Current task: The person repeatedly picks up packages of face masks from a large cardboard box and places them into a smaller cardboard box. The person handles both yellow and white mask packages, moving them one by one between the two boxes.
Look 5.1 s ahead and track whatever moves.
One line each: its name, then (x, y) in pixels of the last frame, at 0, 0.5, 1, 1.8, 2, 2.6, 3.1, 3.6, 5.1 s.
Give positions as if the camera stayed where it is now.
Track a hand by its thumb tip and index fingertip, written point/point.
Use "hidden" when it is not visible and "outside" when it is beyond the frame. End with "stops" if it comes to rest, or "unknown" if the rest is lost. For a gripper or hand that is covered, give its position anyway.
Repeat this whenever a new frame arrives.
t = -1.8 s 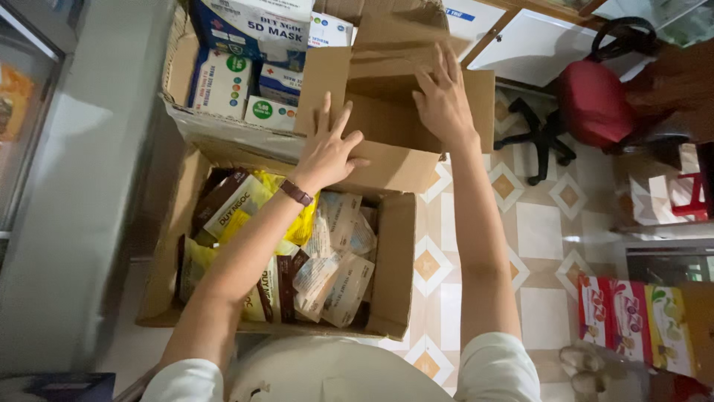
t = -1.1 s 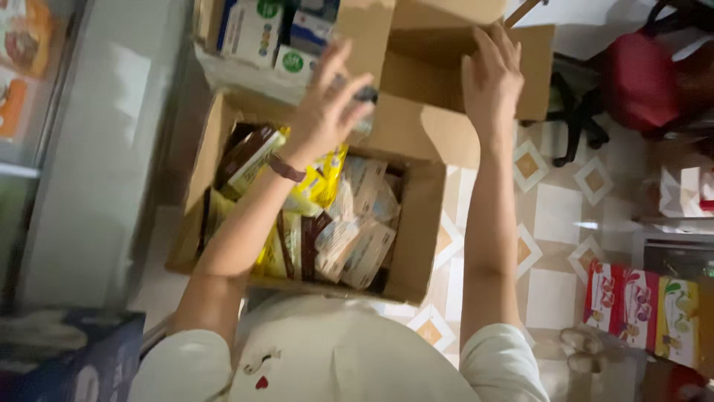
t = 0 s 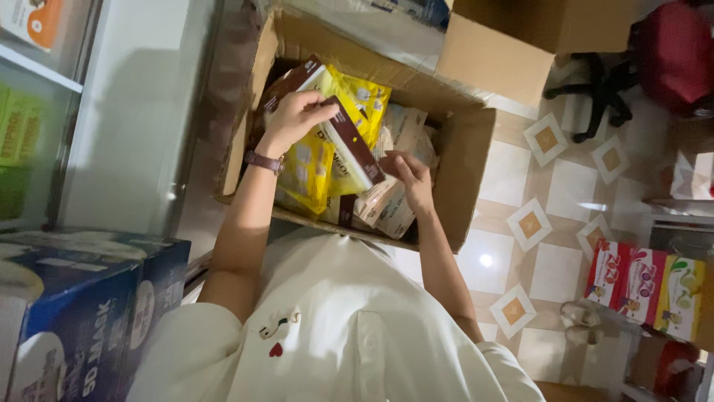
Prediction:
yellow mask package: (329, 156) (361, 128) (461, 107) outside outside (451, 20) outside stops
yellow mask package: (303, 84) (303, 84) (303, 84) (303, 84) (303, 84) (303, 84) (303, 84) (302, 91) (396, 129)
left hand: (334, 110)/(326, 116) (369, 93)/(364, 93) (441, 178)/(444, 178) (401, 132)/(409, 116) (398, 137)/(405, 124) (368, 130)/(369, 112) (324, 123)/(320, 103) (333, 141)/(333, 132) (369, 135)/(367, 122)
right hand: (400, 158)/(390, 153) (432, 155)/(422, 140) (500, 164)/(471, 141) outside (505, 8)/outside (497, 20)/(505, 3) (463, 105)/(457, 95) (415, 157)/(407, 154) (453, 159)/(471, 127)

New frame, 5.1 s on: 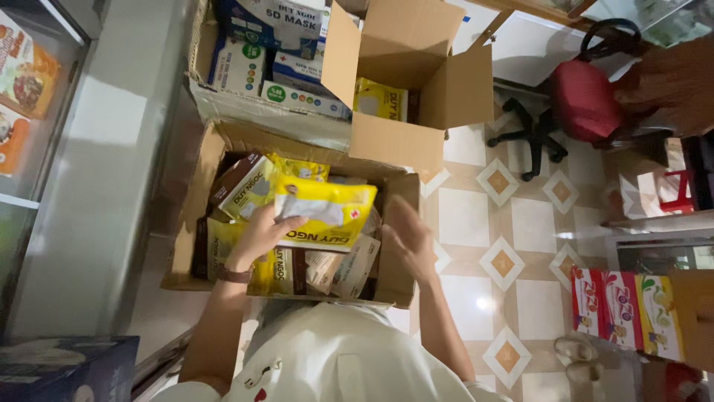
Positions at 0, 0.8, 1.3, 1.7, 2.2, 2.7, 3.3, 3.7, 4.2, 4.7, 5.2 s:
yellow mask package: (321, 216) (470, 76) (394, 90) (382, 99) (375, 102) stops
yellow mask package: (244, 186) (244, 186) (244, 186) (244, 186) (244, 186) (244, 186) (244, 186) (242, 190) (238, 184) (311, 223) (443, 91)
left hand: (306, 220)/(304, 208) (309, 191)/(304, 164) (315, 219)/(314, 197) (316, 225)/(315, 202) (312, 226)/(310, 203) (272, 208)/(260, 193) (300, 225)/(276, 185) (280, 212)/(273, 177) (222, 211)/(214, 197) (273, 220)/(282, 210) (311, 213)/(320, 188)
right hand: (385, 229)/(395, 199) (486, 105)/(498, 94) (414, 95)/(420, 86) (404, 102)/(413, 88) (399, 105)/(397, 100) (399, 85)/(394, 75) (337, 230)/(329, 229) (337, 231)/(331, 227) (328, 231)/(324, 221) (351, 228)/(352, 219) (468, 120)/(478, 108)

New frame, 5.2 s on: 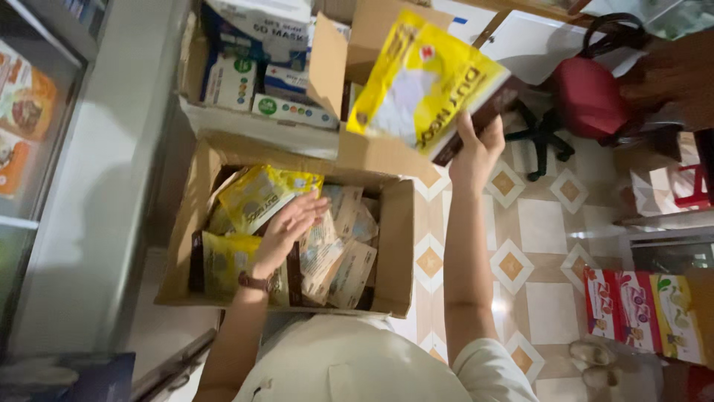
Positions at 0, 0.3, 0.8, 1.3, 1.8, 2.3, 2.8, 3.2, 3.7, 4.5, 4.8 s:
yellow mask package: (430, 89) (420, 71) (380, 92) (376, 104) (352, 106) (352, 106) (352, 106) (352, 106) (352, 106) (352, 106) hidden
yellow mask package: (255, 199) (255, 199) (255, 199) (255, 199) (255, 199) (255, 199) (240, 194) (257, 191) (321, 208) (424, 84) (393, 90)
left hand: (310, 218)/(318, 192) (322, 229)/(329, 207) (324, 229)/(330, 209) (322, 230)/(328, 210) (267, 209)/(268, 191) (293, 219)/(262, 189) (267, 203)/(266, 198) (226, 193)/(231, 194) (277, 195)/(284, 195) (298, 202)/(307, 190) (293, 209)/(301, 201)
right hand: (460, 116)/(469, 104) (441, 84)/(449, 79) (401, 92)/(409, 85) (406, 107)/(407, 99) (392, 91)/(390, 80) (336, 233)/(328, 229) (337, 241)/(329, 239) (337, 236)/(330, 230) (363, 225)/(359, 221) (447, 115)/(462, 96) (419, 99)/(427, 81)

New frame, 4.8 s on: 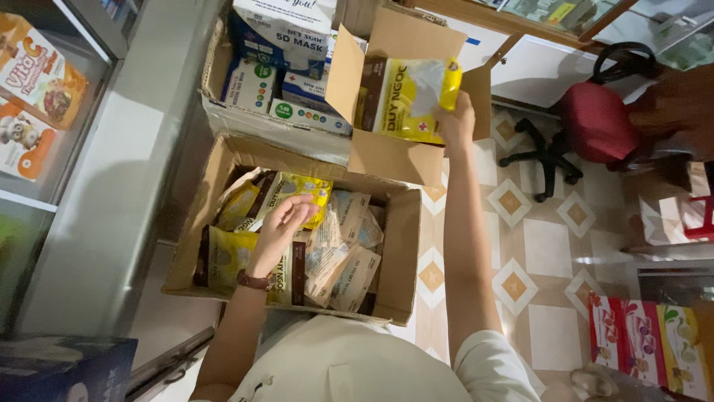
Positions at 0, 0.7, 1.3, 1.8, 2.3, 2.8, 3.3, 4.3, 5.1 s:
yellow mask package: (411, 99) (394, 108) (388, 111) (389, 110) (389, 110) (389, 110) (389, 110) (389, 110) hidden
yellow mask package: (293, 192) (293, 192) (293, 192) (293, 192) (288, 197) (307, 201) (322, 212) (459, 78) (398, 96)
left hand: (305, 207)/(312, 200) (304, 211)/(310, 204) (289, 207)/(296, 195) (308, 233)/(304, 196) (302, 233)/(316, 203) (320, 210)/(322, 207) (286, 201)/(294, 201) (326, 226)/(335, 220) (310, 224)/(319, 213)
right hand: (435, 110)/(444, 92) (415, 112)/(423, 103) (412, 118)/(408, 107) (371, 200)/(365, 191) (350, 240)/(345, 235) (353, 241)/(349, 236) (356, 247)/(349, 239) (496, 78)/(489, 88) (432, 83)/(435, 89)

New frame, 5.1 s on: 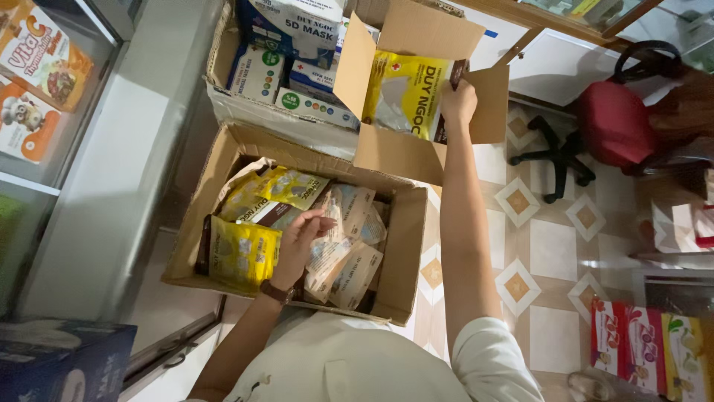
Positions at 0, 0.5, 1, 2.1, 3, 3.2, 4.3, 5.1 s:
yellow mask package: (412, 96) (403, 103) (396, 108) (396, 108) (396, 108) (396, 108) (396, 108) hidden
yellow mask package: (240, 250) (240, 250) (240, 250) (273, 258) (285, 236) (293, 231) (380, 185) (416, 99)
left hand: (315, 222)/(324, 212) (314, 220)/(323, 211) (274, 198)/(278, 187) (302, 229)/(296, 223) (278, 193)/(290, 201) (284, 189)/(302, 188) (339, 199)/(357, 187) (326, 212)/(337, 197)
right hand: (446, 83)/(449, 89) (432, 102)/(442, 91) (418, 115)/(421, 116) (354, 241)/(348, 237) (344, 252)/(332, 247) (353, 246)/(352, 242) (422, 225)/(445, 198) (453, 94)/(465, 78)

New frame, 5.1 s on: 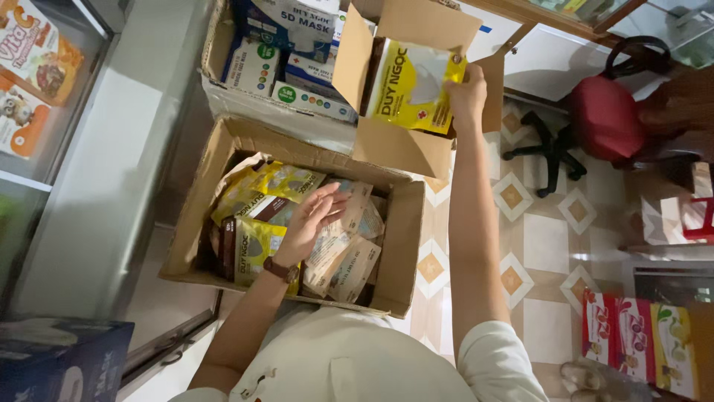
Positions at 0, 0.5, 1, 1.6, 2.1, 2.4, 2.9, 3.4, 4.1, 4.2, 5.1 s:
yellow mask package: (414, 87) (403, 96) (397, 89) (404, 97) (404, 97) (404, 97) (404, 97) (404, 97) hidden hidden hidden
yellow mask package: (255, 249) (255, 249) (255, 249) (275, 255) (315, 205) (295, 214) (284, 227) (405, 169) (418, 84) (410, 87) (396, 90)
left hand: (326, 200)/(337, 186) (320, 203)/(330, 190) (269, 192)/(275, 179) (287, 238)/(292, 222) (306, 183)/(296, 180) (282, 177)/(286, 174) (282, 174)/(295, 174) (316, 187)/(338, 182) (317, 203)/(326, 198) (316, 203)/(326, 198) (274, 190)/(283, 182)
right hand: (450, 83)/(462, 67) (432, 93)/(444, 82) (399, 112)/(395, 106) (393, 191)/(387, 181) (370, 228)/(363, 226) (365, 229)/(348, 223) (349, 243)/(337, 232) (449, 177)/(465, 170) (451, 85)/(461, 73) (441, 89)/(450, 77) (411, 106)/(416, 101)

